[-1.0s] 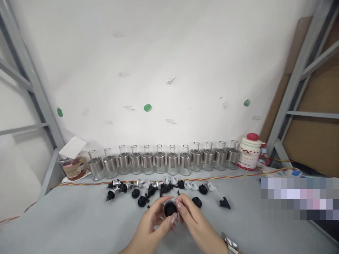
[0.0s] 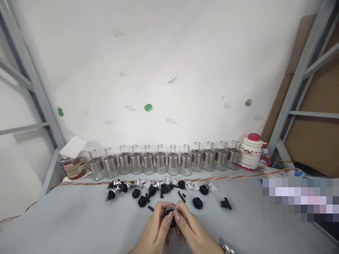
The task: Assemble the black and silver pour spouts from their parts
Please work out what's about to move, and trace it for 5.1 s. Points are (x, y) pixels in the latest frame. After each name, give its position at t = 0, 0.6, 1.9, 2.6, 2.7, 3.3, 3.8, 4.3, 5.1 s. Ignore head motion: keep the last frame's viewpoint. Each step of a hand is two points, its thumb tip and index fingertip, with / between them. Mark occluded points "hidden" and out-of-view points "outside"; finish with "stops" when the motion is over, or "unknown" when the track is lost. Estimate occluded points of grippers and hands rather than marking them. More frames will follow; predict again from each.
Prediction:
left hand: (169, 213)/(175, 212) (169, 209)/(173, 215) (171, 208)/(174, 213) (171, 211)/(173, 208) (170, 212)/(173, 207) (171, 212)/(175, 209) (169, 206)/(173, 209) (170, 212)/(174, 211) (171, 210)/(174, 209)
right hand: (175, 212)/(176, 223) (173, 210)/(172, 221) (174, 206)/(175, 219) (173, 210)/(172, 219) stops

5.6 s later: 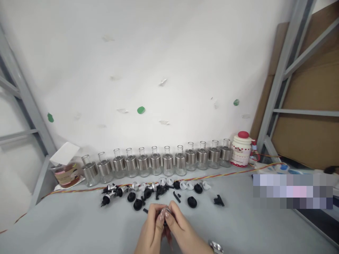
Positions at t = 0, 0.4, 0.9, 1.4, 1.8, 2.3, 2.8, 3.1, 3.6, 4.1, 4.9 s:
silver pour spout with black stopper: (164, 215) (165, 212) (166, 214) (165, 217) (155, 200) (152, 200) (155, 201) (157, 202) (164, 217) (164, 221) (164, 224)
small black plug: (179, 195) (179, 195) (179, 195) (179, 195) (179, 195) (179, 194) (179, 193) (177, 188) (171, 199) (171, 209) (169, 211)
left hand: (164, 211)/(169, 212) (160, 206)/(167, 207) (168, 219)/(168, 208) (168, 219)/(170, 213) (154, 199)/(153, 195) (152, 195)/(153, 191) (155, 199)/(153, 189) (156, 199)/(161, 198) (165, 207)/(171, 213) (162, 205)/(170, 223) (163, 207)/(169, 224)
right hand: (166, 211)/(165, 220) (169, 205)/(163, 212) (169, 206)/(162, 210) (168, 208)/(169, 222) (178, 193)/(178, 198) (180, 195)/(177, 196) (179, 194)/(178, 197) (180, 189)/(178, 191) (172, 198)/(173, 195) (172, 208)/(171, 199) (169, 209)/(168, 204)

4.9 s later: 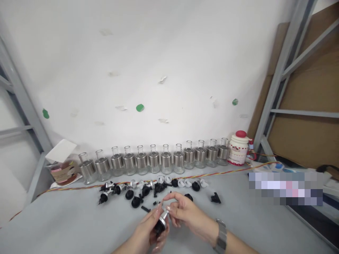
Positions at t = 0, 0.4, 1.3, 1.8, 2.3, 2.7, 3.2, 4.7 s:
silver pour spout with black stopper: (162, 222) (156, 214) (164, 210) (164, 216) (165, 214) (165, 217) (165, 210) (155, 204)
left hand: (161, 204)/(167, 221) (152, 196)/(163, 225) (163, 206)/(166, 216) (163, 206)/(168, 226) (164, 204)/(170, 226) (164, 207)/(168, 226) (158, 199)/(169, 222) (163, 205)/(162, 198)
right hand: (167, 206)/(166, 202) (161, 218)/(165, 222) (167, 205)/(169, 216) (166, 207)/(168, 221) (166, 205)/(167, 217) (166, 206)/(170, 219) (167, 201)/(167, 214) (176, 196)/(175, 197)

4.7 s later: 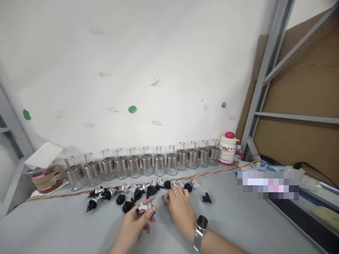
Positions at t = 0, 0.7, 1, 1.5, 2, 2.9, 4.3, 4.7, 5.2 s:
silver pour spout with black stopper: (147, 208) (155, 212) (158, 220) (160, 225) (160, 224) (157, 221) stops
narrow black spout flap: (165, 199) (166, 194) (156, 212) (156, 220) (160, 217) (157, 214) (157, 216) (155, 220) (157, 219)
left hand: (155, 208)/(154, 201) (153, 206)/(157, 198) (162, 219)/(165, 215) (164, 225)/(170, 226) (158, 218)/(169, 220) (154, 211)/(163, 229) (156, 216)/(166, 220) (159, 226)/(165, 205) (160, 232)/(163, 206)
right hand: (168, 198)/(167, 199) (168, 192)/(168, 196) (162, 204)/(163, 200) (161, 211)/(165, 207) (161, 209)/(166, 208) (159, 205)/(164, 216) (157, 206)/(162, 218) (161, 207)/(165, 216) (161, 205)/(165, 216)

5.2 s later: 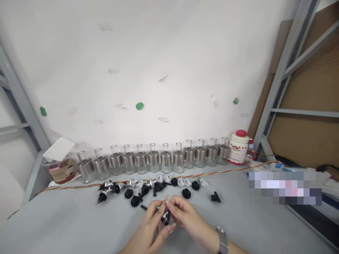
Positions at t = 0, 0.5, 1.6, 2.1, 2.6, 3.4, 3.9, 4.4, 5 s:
silver pour spout with black stopper: (166, 217) (165, 216) (165, 215) (165, 217) (167, 218) (162, 210) (135, 204) (111, 199) (111, 199)
narrow black spout flap: (165, 214) (164, 214) (164, 213) (164, 214) (166, 211) (163, 202) hidden hidden hidden
left hand: (168, 228)/(171, 202) (165, 221)/(171, 200) (163, 221)/(170, 198) (164, 223)/(171, 201) (163, 213)/(174, 210) (158, 201)/(166, 198) (121, 193)/(117, 199) (135, 193)/(133, 188) (135, 198)/(135, 199)
right hand: (169, 201)/(172, 212) (168, 202)/(172, 213) (168, 203)/(172, 215) (167, 202)/(172, 214) (167, 203)/(170, 214) (173, 194)/(172, 213) (171, 196)/(173, 216) (168, 200)/(170, 222) (188, 195)/(186, 192)

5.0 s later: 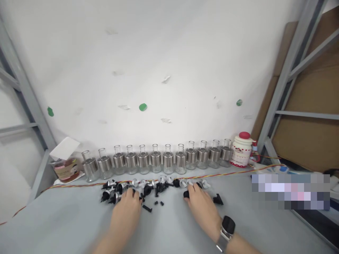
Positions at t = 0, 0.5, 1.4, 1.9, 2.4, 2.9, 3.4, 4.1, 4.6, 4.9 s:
round black stopper: (187, 195) (175, 205) (175, 205) (175, 204) (168, 202) (162, 209) (158, 203) (154, 202) (156, 210) (155, 206)
silver spout body: (183, 183) (183, 185) (178, 182) (155, 200) (154, 203) (159, 206) (156, 202) (155, 201) (156, 208) (155, 204)
left hand: (137, 198)/(137, 199) (147, 197)/(148, 191) (158, 205)/(159, 186) (154, 192)/(159, 189) (152, 190)/(159, 197) (168, 212)/(165, 195) (161, 207)/(161, 198) (161, 207)/(161, 198) (164, 210)/(165, 208) (163, 205)/(163, 207)
right hand: (190, 197)/(188, 193) (183, 190)/(182, 188) (185, 184)/(185, 186) (173, 202)/(171, 195) (172, 207)/(167, 199) (173, 216)/(164, 204) (176, 223)/(168, 199) (176, 216)/(168, 194) stops

